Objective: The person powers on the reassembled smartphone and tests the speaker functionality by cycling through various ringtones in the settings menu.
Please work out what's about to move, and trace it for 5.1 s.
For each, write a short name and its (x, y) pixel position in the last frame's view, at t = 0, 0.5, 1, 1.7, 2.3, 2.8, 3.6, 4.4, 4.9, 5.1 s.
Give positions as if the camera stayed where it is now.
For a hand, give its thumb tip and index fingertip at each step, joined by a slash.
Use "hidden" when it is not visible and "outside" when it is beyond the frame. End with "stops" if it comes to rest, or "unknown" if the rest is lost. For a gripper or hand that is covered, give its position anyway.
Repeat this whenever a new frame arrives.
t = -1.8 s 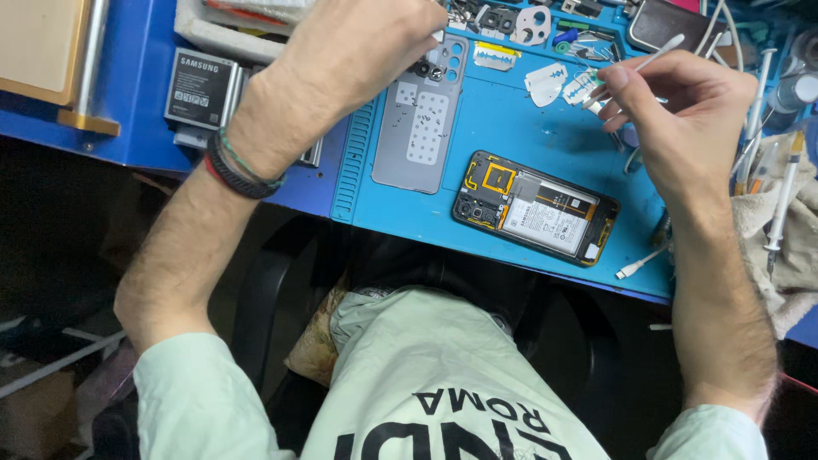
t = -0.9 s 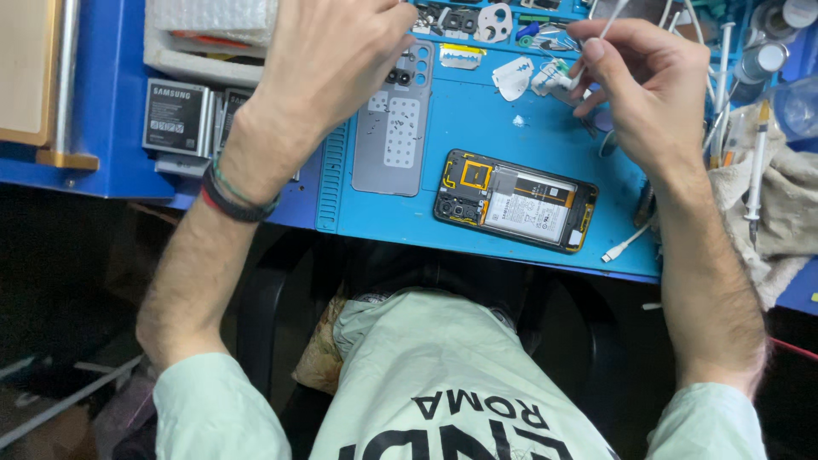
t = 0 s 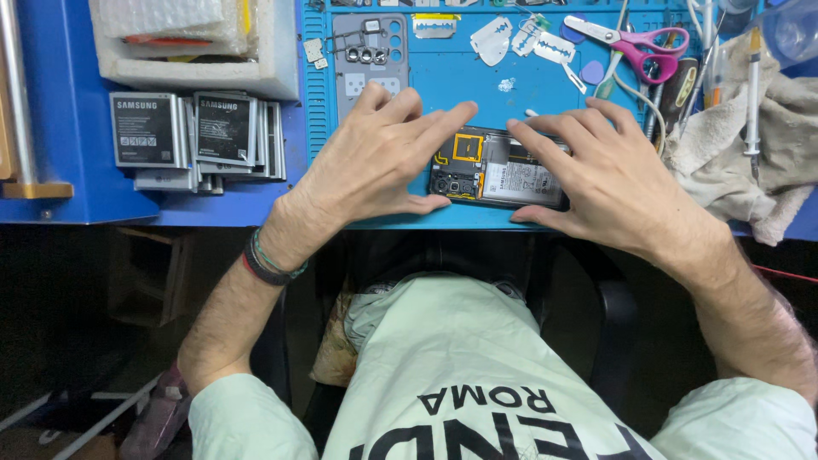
black smartphone with open back: (506, 170) (565, 104) outside (591, 7) outside outside outside outside stops
left hand: (446, 206)/(470, 113) (517, 167)/outside (583, 148)/outside (566, 138)/outside (579, 121)/outside (562, 86)/outside (564, 92)/outside (559, 105)/outside (555, 107)/outside (559, 116)/outside
right hand: (519, 224)/(517, 131) (602, 183)/(558, 101) outside outside outside/(553, 6) (543, 54)/outside (550, 31)/(571, 7) (640, 13)/outside outside (674, 4)/outside

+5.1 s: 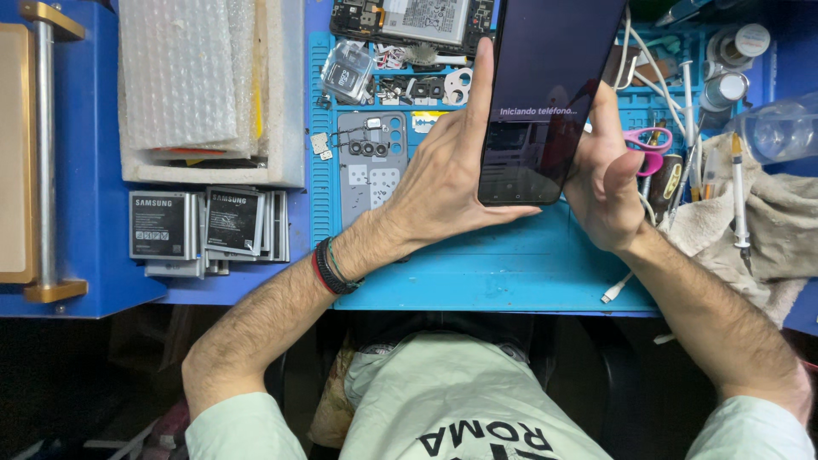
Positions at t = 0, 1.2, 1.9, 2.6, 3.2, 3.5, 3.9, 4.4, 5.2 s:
black smartphone with open back: (548, 89) (553, 89) (547, 91) (547, 94) (550, 94) (560, 106) (555, 100) (553, 98) (565, 118)
left hand: (547, 217)/(480, 68) (541, 220)/(487, 81) (536, 221)/(482, 75) (537, 221)/(483, 77) (542, 210)/(487, 76) (546, 223)/(503, 86) (543, 226)/(502, 81) (540, 225)/(496, 78) (549, 227)/(521, 90)
right hand: (638, 167)/(565, 75) (626, 170)/(565, 74) (620, 157)/(555, 76) (617, 159)/(554, 79) (554, 163)/(561, 94) (607, 93)/(594, 104) (607, 103)/(591, 74) (608, 111)/(589, 55) (653, 75)/(603, 113)

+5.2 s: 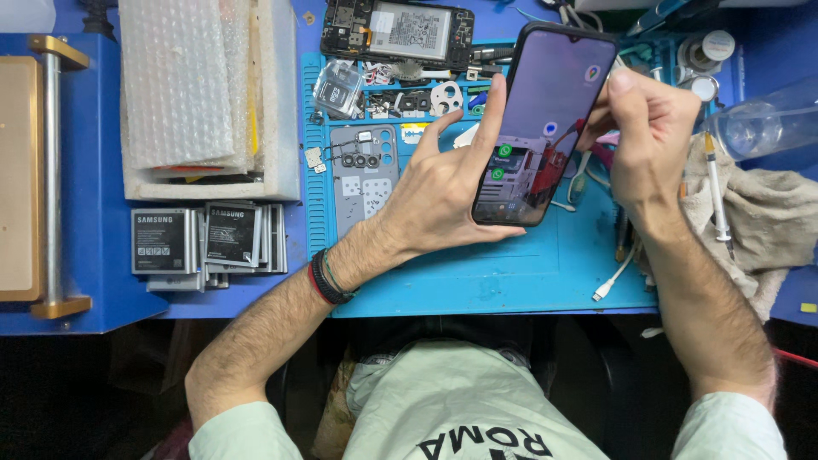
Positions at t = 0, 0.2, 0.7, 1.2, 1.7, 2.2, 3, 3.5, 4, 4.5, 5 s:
left hand: (536, 230)/(498, 101) (530, 242)/(511, 115) (528, 235)/(497, 102) (525, 238)/(505, 109) (527, 238)/(506, 111) (524, 236)/(507, 110) (521, 238)/(509, 113) (524, 236)/(503, 107) (519, 238)/(513, 117) (529, 234)/(490, 97) (532, 230)/(491, 96)
right hand: (621, 82)/(580, 120) (630, 64)/(587, 137) (594, 83)/(582, 133) (633, 72)/(585, 125) (633, 74)/(588, 131) (632, 71)/(589, 132) (634, 69)/(589, 134) (634, 76)/(587, 120) (640, 65)/(587, 136) (589, 92)/(577, 121) (602, 82)/(579, 134)

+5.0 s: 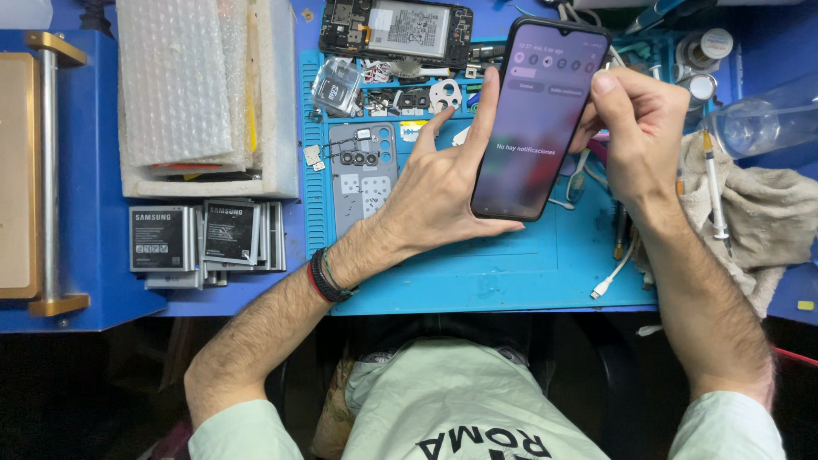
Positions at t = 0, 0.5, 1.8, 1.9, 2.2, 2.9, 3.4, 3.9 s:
black smartphone with open back: (539, 120) (544, 126) (538, 120) (538, 120) (537, 120) (536, 118) (510, 96) (510, 101)
left hand: (531, 228)/(490, 94) (519, 238)/(502, 106) (525, 226)/(492, 101) (525, 228)/(491, 101) (525, 227)/(490, 99) (529, 231)/(492, 101) (518, 193)/(459, 76) (522, 188)/(454, 76)
right hand: (601, 80)/(578, 132) (612, 74)/(579, 137) (646, 72)/(575, 111) (645, 72)/(575, 112) (643, 72)/(574, 110) (637, 75)/(572, 108) (514, 149)/(534, 82) (522, 143)/(543, 93)

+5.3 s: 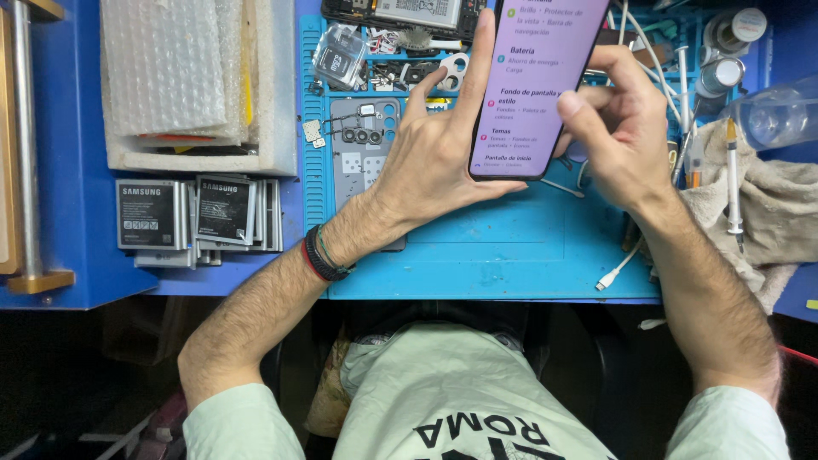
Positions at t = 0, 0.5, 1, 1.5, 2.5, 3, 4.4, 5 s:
right hand: (561, 106)/(567, 77) (562, 105)/(569, 75) (575, 97)/(572, 74) (566, 103)/(568, 76) (550, 109)/(567, 79) (548, 114)/(568, 78) (531, 133)/(559, 77) (521, 156)/(558, 76)

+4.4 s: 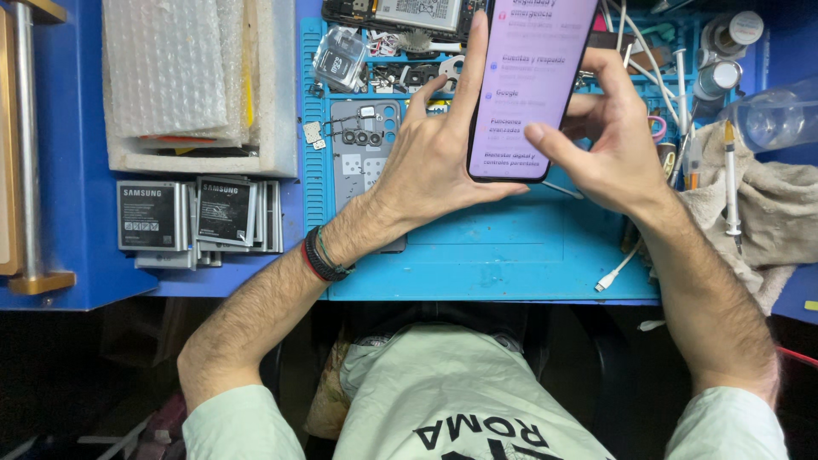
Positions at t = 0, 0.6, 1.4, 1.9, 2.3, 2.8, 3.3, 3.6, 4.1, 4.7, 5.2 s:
left hand: (534, 190)/(477, 48) (537, 184)/(477, 48) (529, 194)/(480, 51) (535, 187)/(478, 50) (534, 187)/(479, 51) (531, 192)/(478, 50) (527, 198)/(478, 52) (533, 189)/(479, 50) (522, 198)/(495, 65) (529, 199)/(487, 57) (526, 202)/(483, 55)
right hand: (531, 135)/(558, 80) (520, 159)/(558, 80) (539, 128)/(560, 78) (523, 154)/(559, 83) (520, 155)/(558, 80) (523, 147)/(557, 80) (530, 135)/(559, 81) (526, 148)/(559, 79) (550, 108)/(569, 94) (566, 108)/(570, 89) (588, 94)/(569, 86)

